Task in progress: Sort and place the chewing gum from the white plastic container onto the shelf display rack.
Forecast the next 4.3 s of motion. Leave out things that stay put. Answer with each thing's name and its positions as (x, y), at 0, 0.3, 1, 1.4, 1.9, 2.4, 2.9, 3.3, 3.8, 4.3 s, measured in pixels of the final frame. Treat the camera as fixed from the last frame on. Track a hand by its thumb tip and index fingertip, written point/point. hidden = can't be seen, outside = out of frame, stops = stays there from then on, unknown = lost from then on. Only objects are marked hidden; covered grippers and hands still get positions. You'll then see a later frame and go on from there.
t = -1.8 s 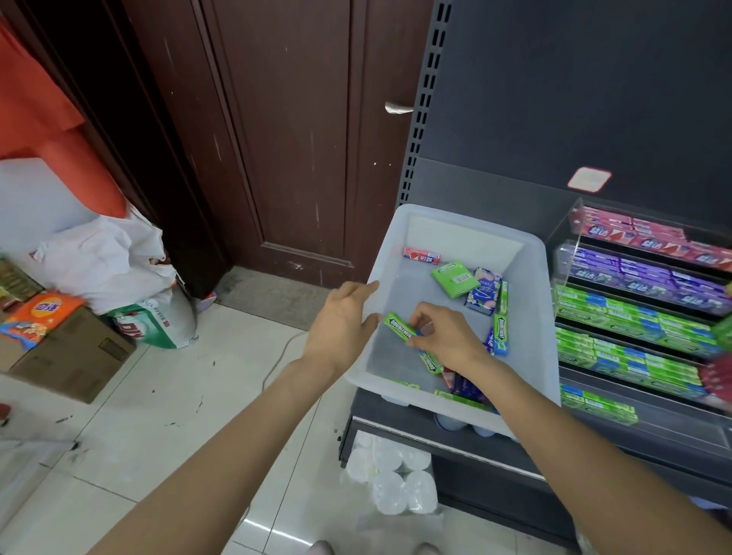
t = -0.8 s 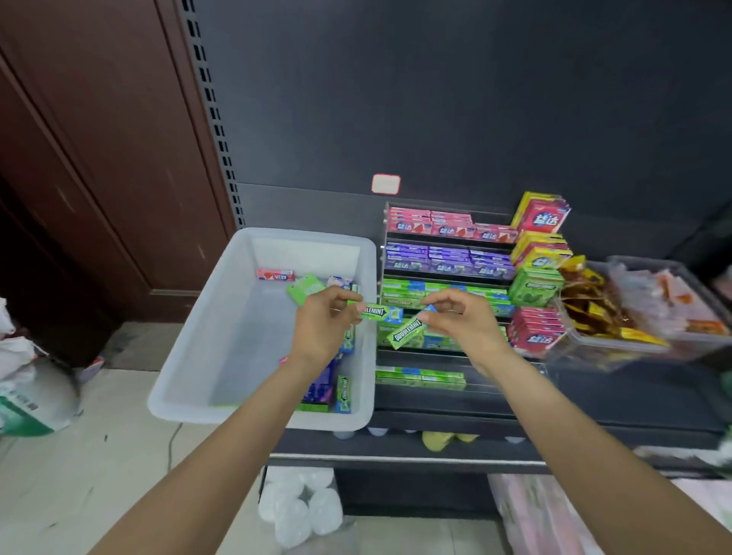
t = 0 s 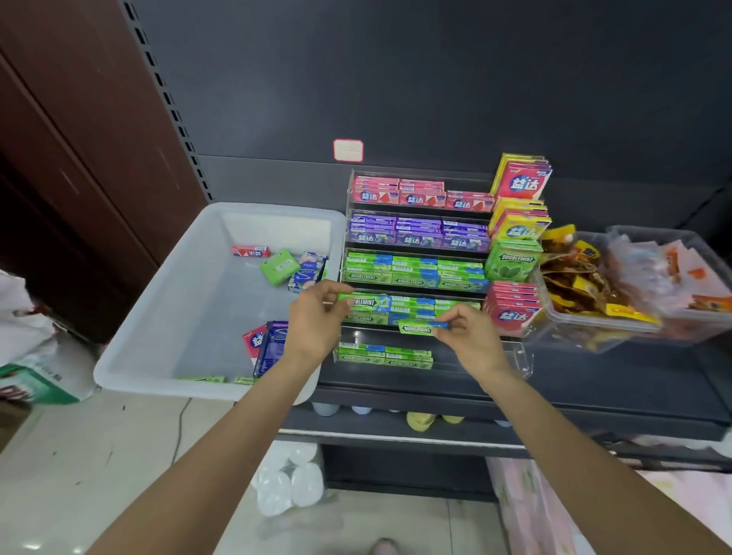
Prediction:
green and blue Doublemint gum stick pack: (421, 327) (379, 336) (358, 342) (360, 340) (360, 342) (362, 342) (363, 341) (363, 342) (363, 341) hidden
green and blue Doublemint gum stick pack: (366, 302) (345, 302) (320, 301) (328, 303) (334, 303) (333, 302) (349, 304) (352, 307) (360, 309) (413, 334)
left hand: (349, 297)/(353, 290) (328, 298)/(331, 291) (302, 298)/(306, 290) (310, 298)/(314, 291) (313, 297)/(317, 289) (315, 293)/(318, 286) (330, 299)/(334, 292) (334, 300)/(338, 293) (344, 301)/(348, 294) (389, 337)/(391, 316)
right hand: (431, 331)/(438, 326) (392, 337)/(389, 332) (398, 350)/(373, 332) (394, 347)/(370, 331) (384, 337)/(371, 331) (390, 342)/(371, 334) (393, 347)/(381, 333) (381, 354)/(375, 332) (383, 351)/(381, 330) (426, 340)/(420, 327)

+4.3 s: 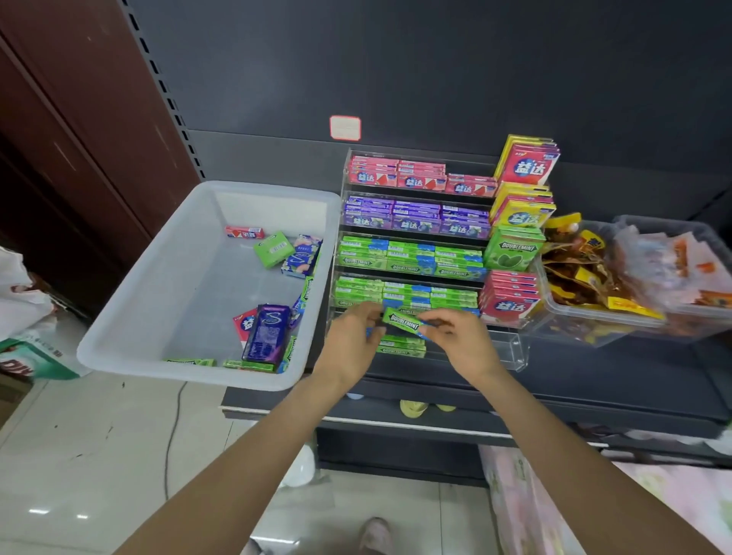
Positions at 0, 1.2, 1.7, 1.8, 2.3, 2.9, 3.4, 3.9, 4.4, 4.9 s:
green and blue Doublemint gum stick pack: (406, 323) (383, 327) (377, 326) (375, 326) (367, 326) hidden hidden hidden hidden hidden
green Doublemint gum stick pack: (192, 362) (192, 362) (192, 362) (192, 362) (192, 362) hidden hidden (192, 338) (256, 296) (261, 303)
left hand: (381, 325)/(384, 304) (359, 354)/(376, 312) (350, 355)/(370, 311) (351, 355)/(370, 311) (353, 352)/(369, 312) (243, 295)/(250, 270) (116, 318)/(115, 288) (116, 319)/(116, 289) (199, 330)/(211, 322) (226, 365)/(238, 363)
right hand: (419, 329)/(413, 316) (410, 336)/(406, 321) (390, 339)/(390, 318) (385, 346)/(382, 321) (386, 352)/(385, 320) (308, 288)/(302, 275) (187, 360)/(187, 332) (195, 343)/(199, 325) (255, 305)/(257, 287) (260, 309)/(262, 290)

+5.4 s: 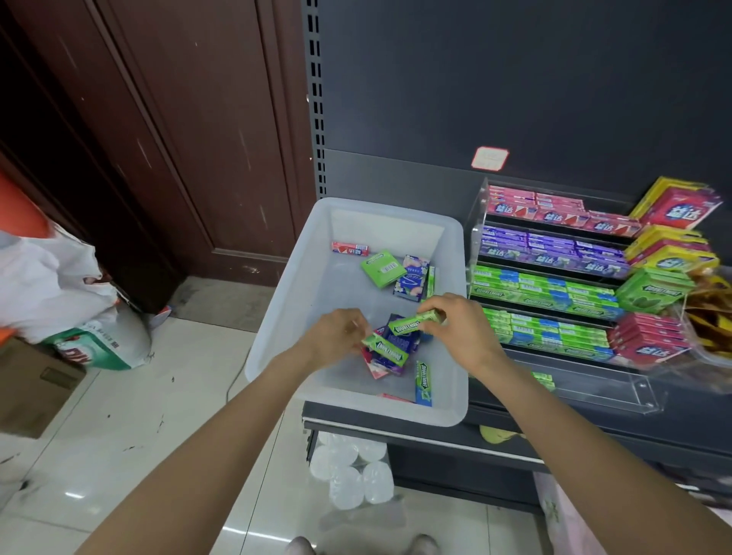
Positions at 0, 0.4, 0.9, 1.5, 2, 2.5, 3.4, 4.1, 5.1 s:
green Doublemint gum stick pack: (414, 323) (513, 319) (543, 362) (522, 365) (535, 367) hidden hidden hidden hidden
green Doublemint gum stick pack: (385, 349) (464, 314) (533, 330) (532, 332) (560, 339) (599, 356) (542, 364) hidden hidden
left hand: (361, 328)/(364, 335) (437, 297)/(440, 303) (506, 311)/(509, 315) (505, 311)/(508, 316) (529, 323)/(535, 327) (543, 367)/(540, 353) (497, 385)/(524, 354) (520, 346)/(525, 323) (361, 293)/(350, 263)
right hand: (419, 323)/(416, 310) (522, 323)/(515, 312) (560, 365)/(547, 354) (546, 367)/(529, 355) (553, 361)/(547, 350) (592, 359)/(596, 363) (571, 381)/(563, 360) (538, 347)/(534, 327) (389, 271)/(382, 258)

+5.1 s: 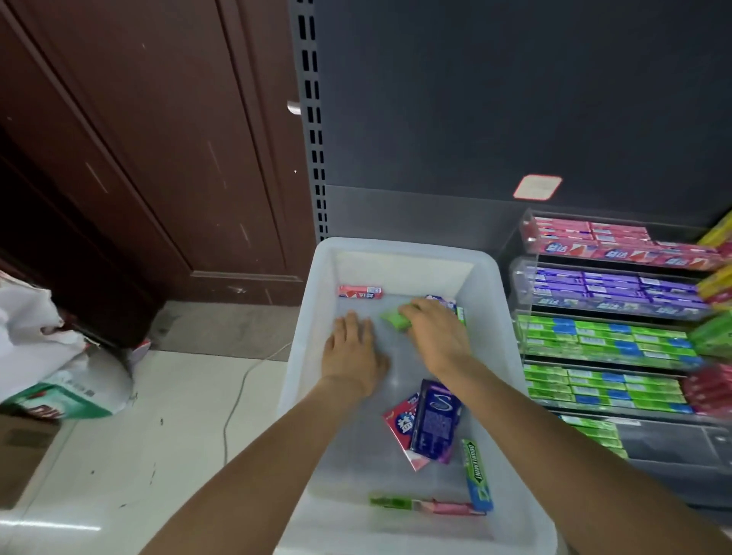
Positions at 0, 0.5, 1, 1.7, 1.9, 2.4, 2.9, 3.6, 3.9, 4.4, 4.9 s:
flat green Doublemint gum box: (398, 319) (428, 305) (525, 280) outside outside outside outside outside outside outside outside
pink Extra gum stick pack: (359, 292) (378, 301) (458, 280) (705, 224) (706, 220) (670, 234) (679, 241) (688, 239) (681, 239) stops
left hand: (381, 351)/(363, 313) (363, 297)/(365, 278) (457, 278)/(464, 237) (708, 227)/(726, 202) (713, 222)/(725, 205) (675, 227)/(677, 221) (696, 235)/(682, 226) (713, 240)/(695, 229) (723, 256)/(711, 234) outside outside
right hand: (414, 324)/(402, 305) (433, 300)/(440, 302) (535, 277)/(541, 268) outside outside outside outside outside outside outside outside

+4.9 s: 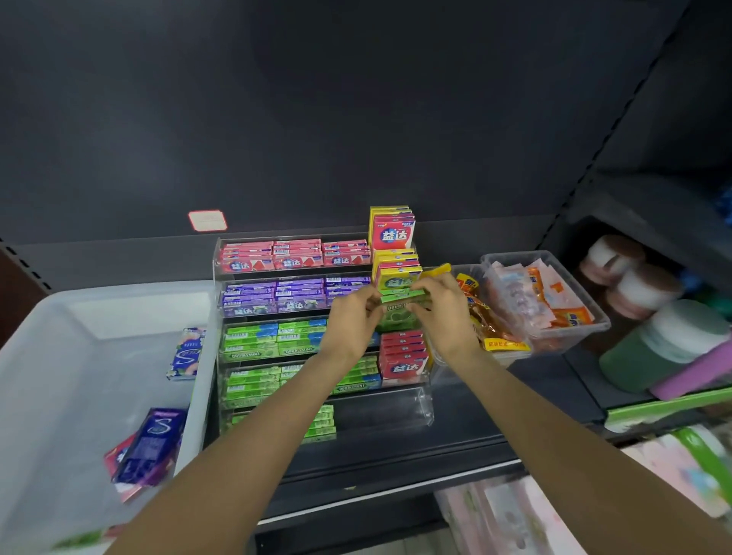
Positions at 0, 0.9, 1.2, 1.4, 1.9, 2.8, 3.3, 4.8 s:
blue floral gum box: (188, 354) (188, 354) (188, 354) (188, 354) (188, 346) (187, 312) (211, 318) (362, 365)
green Doublemint gum stick pack: (214, 351) (214, 351) (214, 351) (214, 351) (214, 351) (214, 351) (215, 355) (295, 342)
left hand: (383, 307)/(382, 304) (374, 311)/(373, 298) (236, 336)/(240, 322) (135, 370)/(130, 349) (129, 411)/(122, 364) (151, 376)/(158, 348) (205, 377)/(215, 328) (287, 342)/(288, 335)
right hand: (410, 305)/(410, 285) (393, 310)/(396, 284) (282, 335)/(273, 318) (191, 348)/(185, 332) (156, 377)/(185, 339) (166, 333)/(178, 294) (187, 337)/(197, 294) (357, 367)/(348, 339)

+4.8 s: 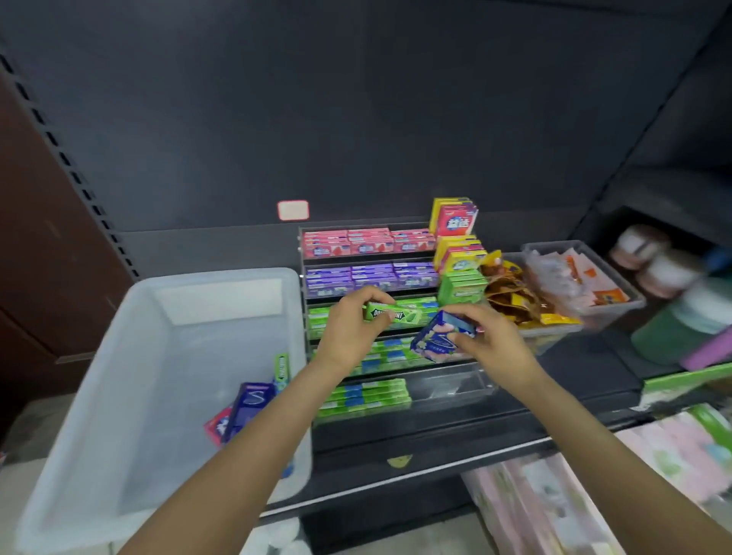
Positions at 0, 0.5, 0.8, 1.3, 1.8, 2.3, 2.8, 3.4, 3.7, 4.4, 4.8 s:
blue floral gum box: (443, 336) (477, 365) (469, 368) (470, 371) (481, 362) stops
green Doublemint gum stick pack: (393, 314) (435, 338) (435, 344) (431, 351) (422, 378) (419, 399) (421, 399) (440, 396) stops
dark blue and purple gum box: (248, 411) (248, 411) (248, 411) (248, 411) (248, 411) (248, 411) (248, 411) (248, 411) (245, 418) (256, 378) (274, 372)
flat pink Extra gum box: (218, 427) (218, 427) (218, 427) (218, 427) (218, 427) (218, 427) (218, 427) (218, 427) (218, 427) (240, 432) (247, 427)
left hand: (393, 311)/(393, 305) (440, 335)/(442, 328) (440, 341)/(441, 335) (423, 346)/(438, 337) (399, 394)/(399, 368) (397, 416)/(408, 383) (400, 414)/(410, 385) (255, 389)/(256, 367) (186, 432)/(183, 385) (237, 438)/(230, 401) (244, 440)/(223, 400)
right hand: (452, 333)/(442, 309) (494, 355)/(475, 339) (496, 381)/(480, 355) (474, 362)/(465, 340) (450, 370)/(434, 365) (448, 389)/(433, 386) (461, 399)/(438, 382) (316, 371)/(303, 359) (227, 428)/(230, 381) (244, 380)/(246, 363) (261, 371)/(268, 354)

